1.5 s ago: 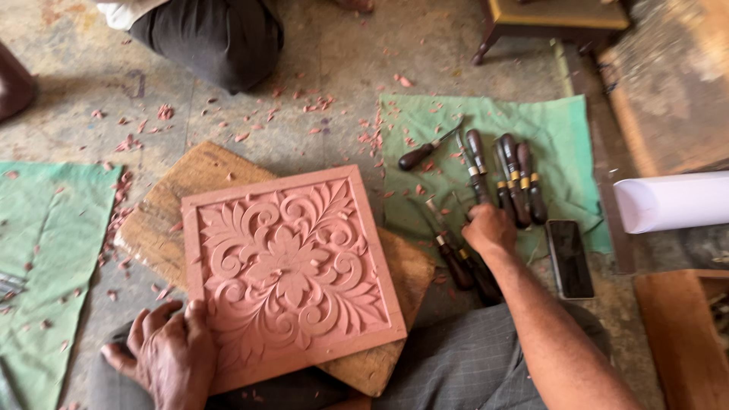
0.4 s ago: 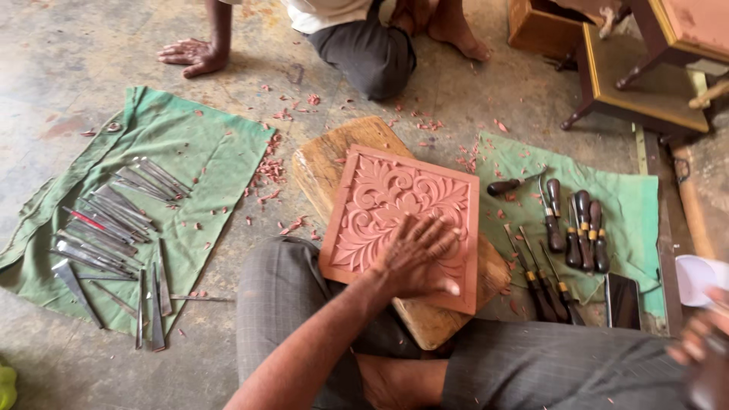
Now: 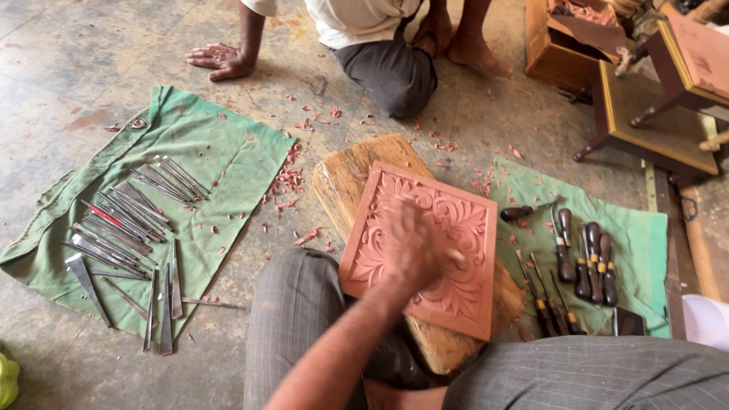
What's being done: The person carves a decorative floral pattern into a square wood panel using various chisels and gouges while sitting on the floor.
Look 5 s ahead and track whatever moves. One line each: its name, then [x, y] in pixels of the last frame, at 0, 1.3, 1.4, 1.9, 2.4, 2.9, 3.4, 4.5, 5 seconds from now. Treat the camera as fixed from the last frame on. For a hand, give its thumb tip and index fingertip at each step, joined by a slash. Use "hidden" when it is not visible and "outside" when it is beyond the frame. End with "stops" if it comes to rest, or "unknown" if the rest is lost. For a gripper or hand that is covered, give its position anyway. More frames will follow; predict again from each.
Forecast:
square pink carved wood panel: [421, 248] [404, 272] [404, 271] [394, 264] stops
bent gouge with dark handle and silver ferrule: hidden [538, 331] [533, 311] [521, 325] [517, 318] [512, 306] [516, 304] [475, 305] [518, 316]
left hand: [461, 251]/[419, 205] [426, 308]/[341, 278] [381, 295]/[314, 274] [329, 261]/[315, 249] [436, 301]/[346, 280] [438, 299]/[352, 277] [437, 298]/[353, 277] [424, 307]/[355, 279] [442, 300]/[355, 276]
right hand: [684, 315]/[670, 294] [490, 314]/[461, 296] [494, 300]/[467, 280] [494, 307]/[470, 287] [482, 302]/[452, 284] [476, 301]/[446, 296] [481, 299]/[453, 294] [458, 284]/[439, 262] [473, 308]/[447, 300]

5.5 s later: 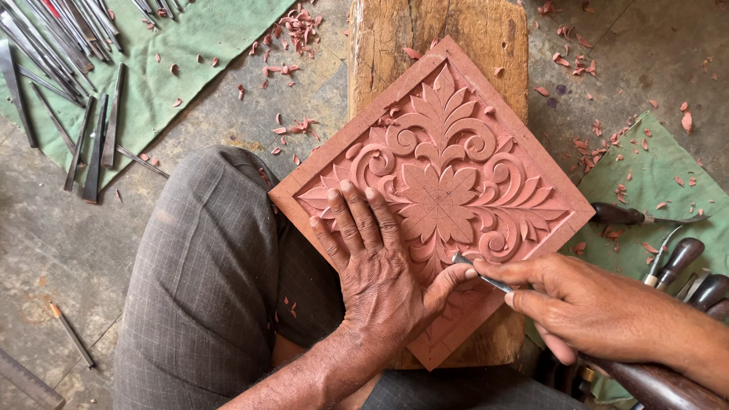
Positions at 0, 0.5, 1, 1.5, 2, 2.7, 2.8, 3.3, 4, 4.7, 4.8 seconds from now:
bent gouge with dark handle and silver ferrule: [569, 344] [573, 346] [574, 343] [482, 357] [538, 354] [567, 319] [564, 316] [519, 359] [552, 351] [562, 324] [552, 337]
right hand: [515, 301]/[480, 270] [511, 302]/[473, 267] [509, 296]/[476, 273] [462, 318]/[450, 274] [503, 303]/[478, 256] [520, 295]/[476, 263] [518, 293]/[470, 261] [481, 320]/[461, 282] [502, 302]/[475, 269] [510, 298]/[470, 272] [501, 308]/[467, 278]

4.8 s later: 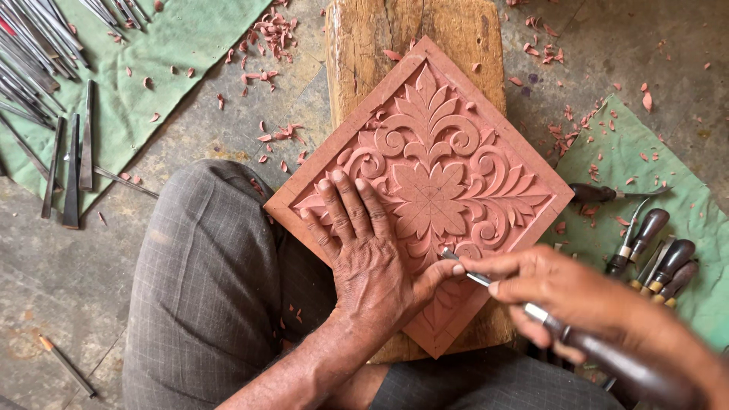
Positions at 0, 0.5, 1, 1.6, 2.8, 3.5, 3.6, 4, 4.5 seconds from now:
bent gouge with dark handle and silver ferrule: [542, 318] [488, 317] [540, 323] [497, 347] [512, 349] [511, 348] [508, 347] [505, 345] [502, 342]
left hand: [460, 269]/[355, 181] [430, 251]/[365, 183] [458, 270]/[362, 182] [451, 265]/[363, 184] [460, 275]/[362, 185] [457, 274]/[364, 186] [457, 275]/[362, 185] [456, 272]/[361, 185] [453, 266]/[364, 182]
right hand: [494, 296]/[460, 271] [489, 280]/[501, 232] [495, 286]/[467, 263] [467, 307]/[441, 273] [480, 310]/[461, 270] [482, 310]/[458, 270] [480, 311]/[456, 270] stops

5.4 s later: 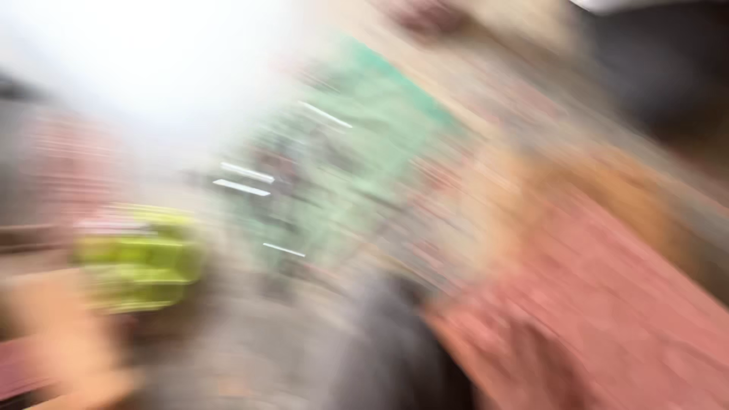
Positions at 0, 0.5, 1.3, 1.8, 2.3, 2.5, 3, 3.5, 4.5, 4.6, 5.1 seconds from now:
left hand: [492, 294]/[397, 228] [39, 298]/outside [534, 364]/[435, 253] [563, 368]/[468, 264] [561, 361]/[466, 266] [554, 353]/[466, 266] [565, 365]/[469, 267] [546, 347]/[468, 268] [568, 367]/[470, 265] unknown

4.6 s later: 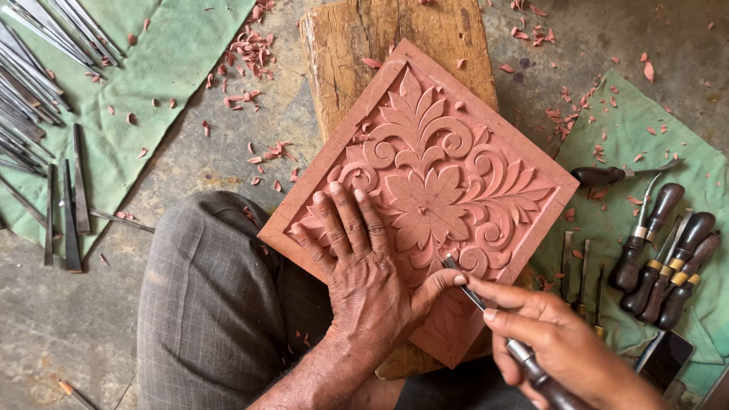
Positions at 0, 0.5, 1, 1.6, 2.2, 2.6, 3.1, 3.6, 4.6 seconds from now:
bent gouge with dark handle and silver ferrule: [519, 351] [487, 354] [502, 357] [492, 352] [635, 313] [572, 284] [519, 260] stops
narrow chisel with dark handle and brass ferrule: [598, 326] [598, 326] [598, 326] [598, 326] [572, 309] [561, 302] [551, 295] [586, 316] [453, 338]
right hand: [493, 316]/[465, 281] [465, 311]/[445, 273] [482, 315]/[469, 270] [473, 312]/[450, 272] [636, 279]/[636, 247] [552, 251]/[564, 251] [548, 291]/[557, 284] [568, 301]/[574, 286] [444, 313]/[427, 269]

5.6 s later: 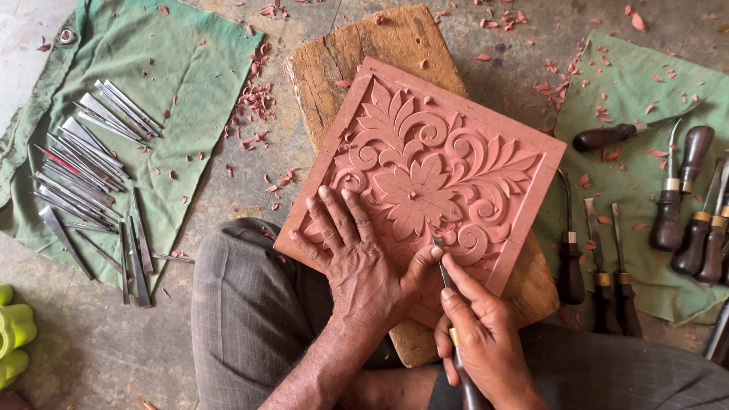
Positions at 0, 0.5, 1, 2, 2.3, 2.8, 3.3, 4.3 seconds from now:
narrow chisel with dark handle and brass ferrule: [457, 336] [450, 335] [449, 337] [463, 340] [470, 341] [446, 336] [423, 328] [435, 333]
left hand: [443, 252]/[341, 194] [438, 246]/[341, 194] [442, 249]/[342, 194] [443, 265]/[331, 183] [442, 261]/[333, 182] [436, 252]/[332, 182] [433, 243]/[333, 184] [438, 259]/[328, 175]
right hand: [442, 294]/[437, 253] [440, 286]/[438, 248] [445, 298]/[443, 254] [453, 302]/[447, 262] [456, 303]/[444, 263] [438, 297]/[432, 255] [426, 284]/[429, 242] [434, 284]/[436, 246]

